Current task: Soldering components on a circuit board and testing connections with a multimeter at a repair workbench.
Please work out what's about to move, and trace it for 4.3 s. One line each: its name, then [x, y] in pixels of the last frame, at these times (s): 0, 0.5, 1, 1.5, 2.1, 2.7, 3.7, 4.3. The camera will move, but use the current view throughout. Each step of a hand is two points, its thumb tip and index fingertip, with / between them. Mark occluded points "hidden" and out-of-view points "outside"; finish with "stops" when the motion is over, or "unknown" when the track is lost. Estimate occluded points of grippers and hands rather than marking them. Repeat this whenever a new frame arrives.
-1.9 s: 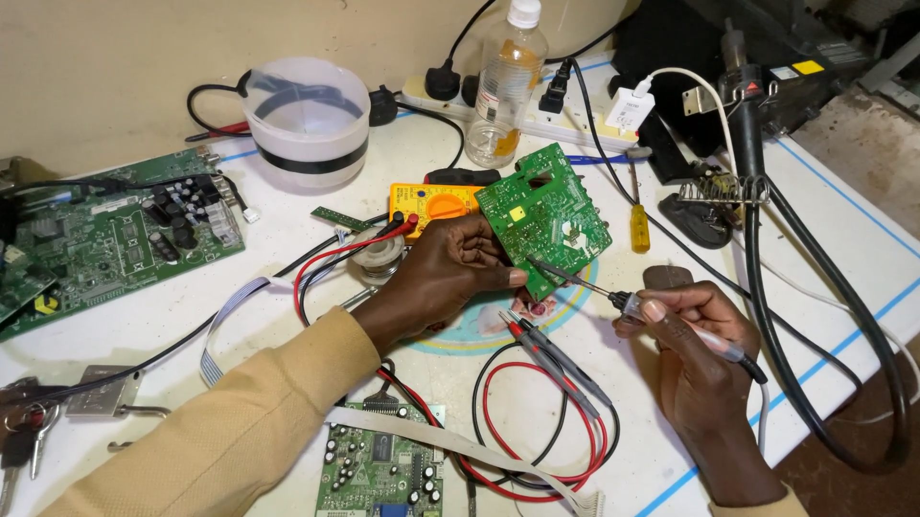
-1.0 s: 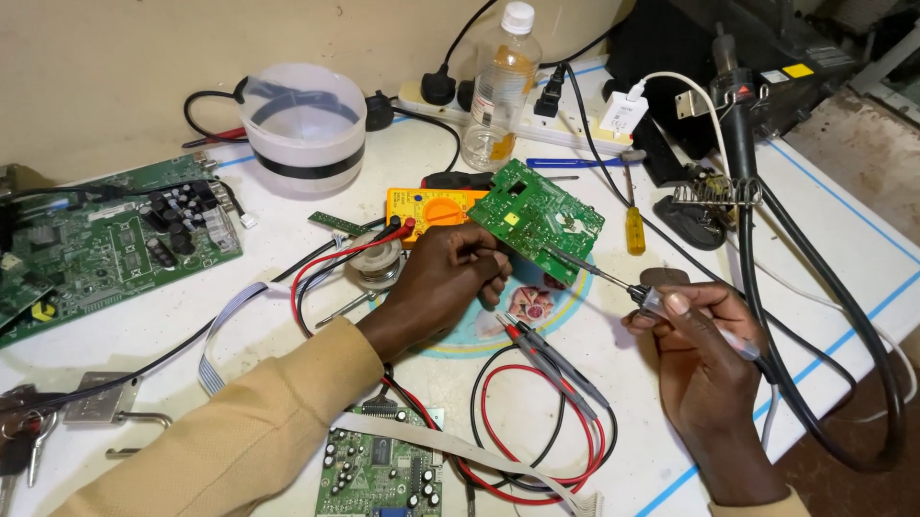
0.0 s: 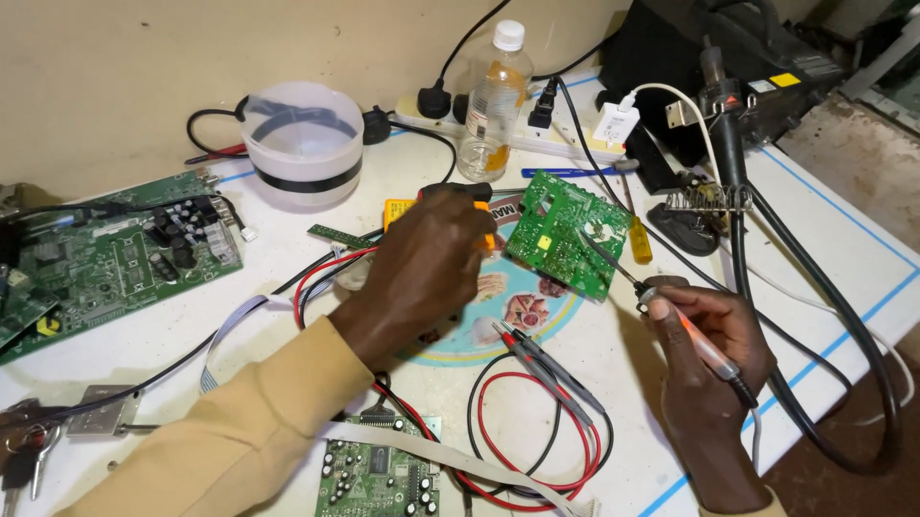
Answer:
small green circuit board with yellow sticker: [568, 236] [568, 236] [568, 236] [592, 226] [608, 253] [605, 252] [605, 252] [589, 243]
soldering iron with clear handle: [671, 313] [667, 311] [669, 306] [692, 305] [718, 306] [691, 311] [714, 311] [736, 316]
yellow multimeter: [437, 220] [437, 225] [387, 201] [378, 204] [378, 204] [398, 197] hidden [361, 223]
translucent plastic tub with black band: [303, 145] [303, 145] [272, 129] [286, 145] [286, 145] [285, 135] [270, 140] [270, 140]
left hand: [468, 247]/[493, 237] [439, 261]/[431, 180] [395, 230]/[376, 166] [545, 219]/[539, 201] [554, 282]/[568, 258] [391, 233]/[419, 160] [430, 223]/[423, 194] [540, 287]/[551, 293]
right hand: [657, 303]/[674, 291] [662, 299]/[674, 292] [669, 299]/[681, 288] [687, 292]/[698, 282] [715, 295]/[729, 287] [685, 296]/[696, 288] [712, 293]/[721, 289] [734, 293]/[729, 285]

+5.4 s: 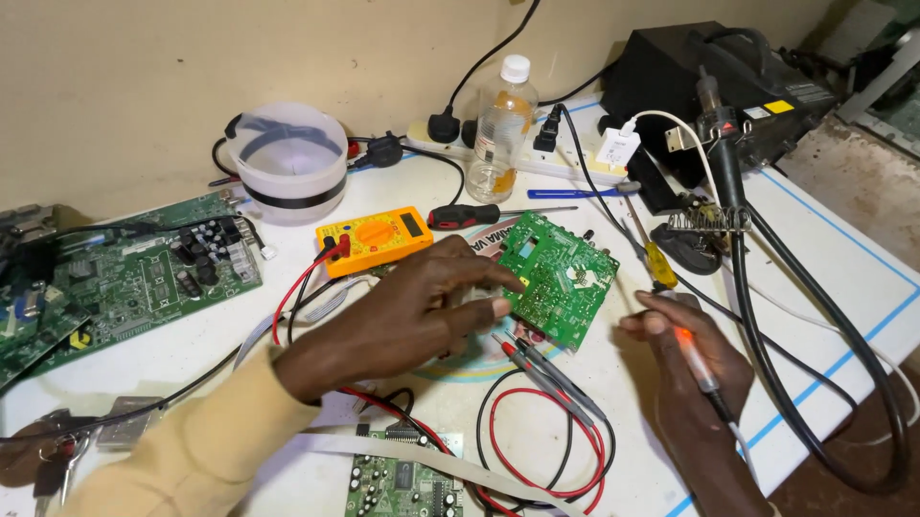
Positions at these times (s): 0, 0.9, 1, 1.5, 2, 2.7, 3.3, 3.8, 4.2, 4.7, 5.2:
small green circuit board with yellow sticker: [555, 279] [556, 253] [545, 262] stops
soldering iron with clear handle: [681, 333] [631, 312] [602, 320] [680, 316] [683, 340] [677, 337] [677, 337] [674, 339] [678, 343] [682, 343] [686, 337]
left hand: [503, 306]/[522, 291] [500, 287]/[500, 293] [505, 301]/[505, 304] [536, 316]/[533, 311] [537, 320]/[540, 309] [536, 317]/[539, 308] [539, 315]/[536, 307] [537, 315]/[538, 306] [525, 294]/[530, 284] [490, 277]/[469, 269] [503, 292]/[477, 270]
right hand: [647, 322]/[648, 298] [590, 305]/[599, 278] [573, 320]/[567, 296] [680, 321]/[661, 288] [685, 339]/[683, 334] [676, 338]/[674, 330] [678, 338]/[677, 330] [672, 341]/[672, 330] [677, 342]/[675, 332] [676, 343]/[674, 333] [654, 330]/[658, 297]

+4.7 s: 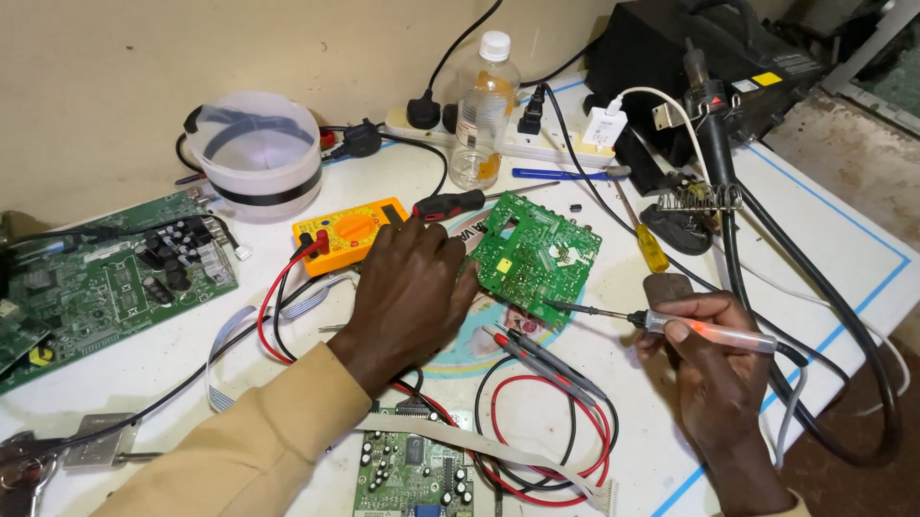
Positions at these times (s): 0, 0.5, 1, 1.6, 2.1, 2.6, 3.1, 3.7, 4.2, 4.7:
small green circuit board with yellow sticker: [533, 260] [537, 253] [545, 236] [527, 251] [535, 253] [535, 253] [539, 253] [543, 258] [569, 277] [572, 277]
soldering iron with clear handle: [676, 326] [679, 320] [682, 281] [676, 305] [677, 334] [668, 330] [676, 339] [674, 334] [674, 327] [691, 331]
left hand: [476, 266]/[455, 259] [491, 281]/[463, 259] [516, 257]/[483, 229] [512, 268]/[517, 292] [520, 273]/[532, 305] [521, 281]/[528, 301] [516, 274]/[530, 303] [524, 281]/[533, 307] [520, 277]/[527, 303] [532, 312]/[523, 310]
right hand: [669, 326]/[668, 315] [647, 314]/[650, 280] [606, 261]/[651, 246] [746, 322]/[683, 258] [688, 325]/[679, 323] [680, 324]/[677, 325] [683, 333]/[677, 324] [687, 331]/[676, 316] [687, 320]/[666, 311] [703, 335]/[694, 316]

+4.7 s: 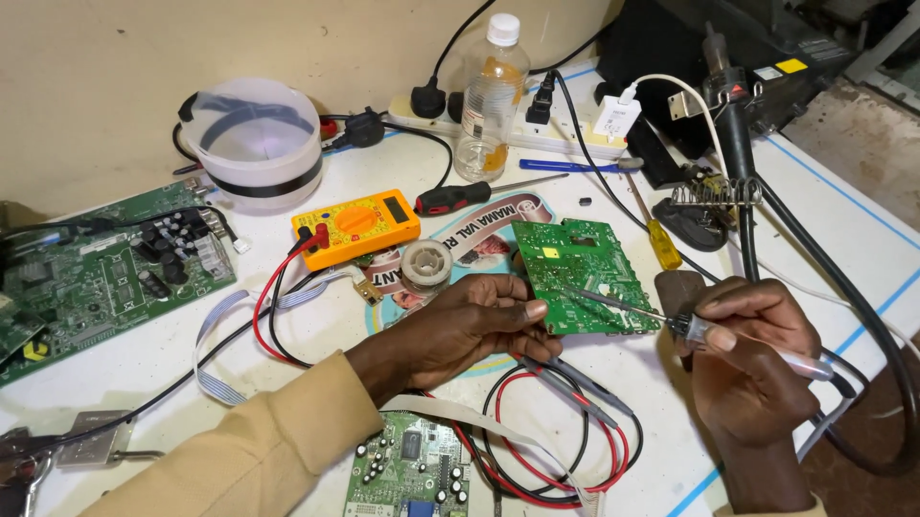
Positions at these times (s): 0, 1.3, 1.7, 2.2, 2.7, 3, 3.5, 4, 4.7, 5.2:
small green circuit board with yellow sticker: [582, 276] [576, 273] [576, 272] [568, 265] [559, 267] [560, 262] [562, 259] [568, 261] stops
soldering iron with clear handle: [709, 335] [710, 344] [708, 343] [703, 333] [689, 322] [686, 320] [688, 323] [699, 326] [697, 325] [689, 322]
left hand: [540, 311]/[531, 309] [550, 314]/[551, 316] [550, 314]/[549, 312] [543, 311]/[544, 302] [531, 306]/[533, 290] [526, 300]/[530, 287] [524, 288]/[518, 286] [531, 292]/[524, 294] [533, 294]/[521, 298] [524, 284]/[530, 273]
right hand: [721, 339]/[712, 318] [723, 347]/[714, 332] [718, 346]/[709, 334] [714, 338]/[702, 323] [693, 326]/[689, 318] [688, 323]/[679, 318] [692, 326]/[689, 318] [703, 332]/[700, 319] [703, 332]/[697, 321] [688, 324]/[687, 316]

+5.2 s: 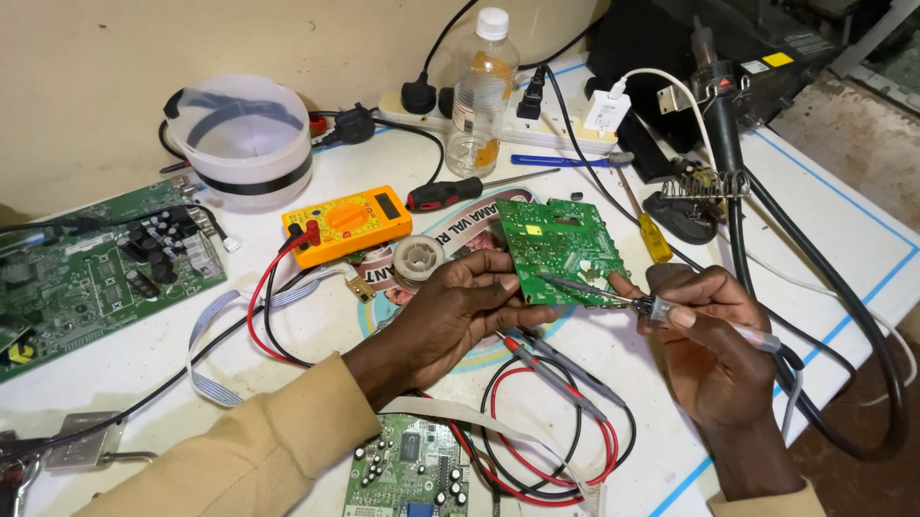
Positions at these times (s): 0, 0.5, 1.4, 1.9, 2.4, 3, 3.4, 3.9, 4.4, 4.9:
soldering iron with clear handle: [678, 314] [667, 313] [662, 312] [670, 313] [668, 312] [667, 315] [668, 313] [666, 311] [771, 305] [843, 231]
left hand: [516, 280]/[522, 269] [519, 280]/[520, 269] [516, 278]/[518, 270] [516, 285]/[525, 275] [516, 288]/[516, 280] [513, 292]/[506, 282] [511, 298]/[509, 272] [513, 290]/[509, 285] [490, 263]/[485, 263] [507, 269]/[514, 260]
right hand: [677, 316]/[677, 309] [667, 317]/[664, 307] [661, 314]/[661, 310] [669, 313]/[668, 311] [668, 314]/[668, 309] [665, 316]/[665, 311] [669, 314]/[666, 305] [662, 312]/[666, 308] [754, 281]/[768, 291] [839, 217]/[831, 220]

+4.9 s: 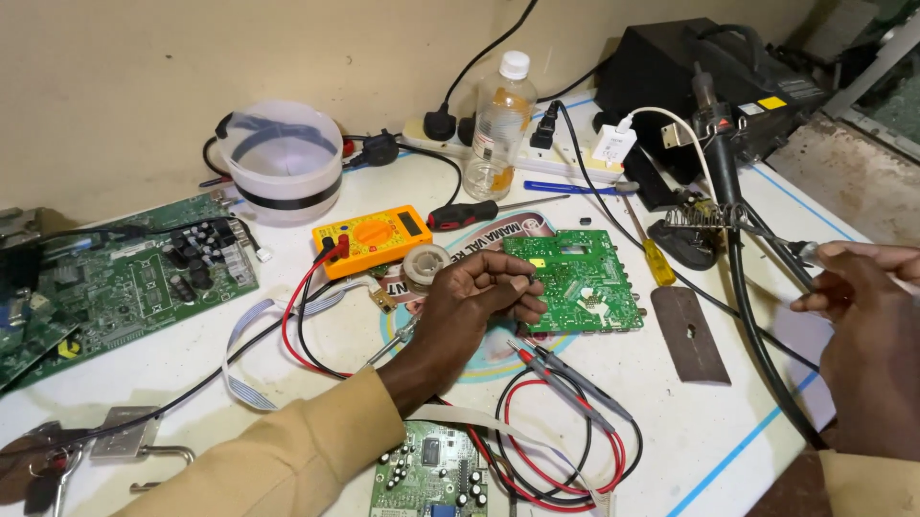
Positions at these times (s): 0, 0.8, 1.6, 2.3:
soldering iron with clear handle: [834, 258] [683, 345] [681, 347] [719, 351]
left hand: [524, 282]/[531, 274] [542, 293]/[542, 283] [545, 299]/[545, 286] [507, 314]/[499, 318]
right hand: [829, 246]/[822, 248] [693, 333]/[693, 350] [690, 331]/[696, 349] [718, 337]/[733, 349]

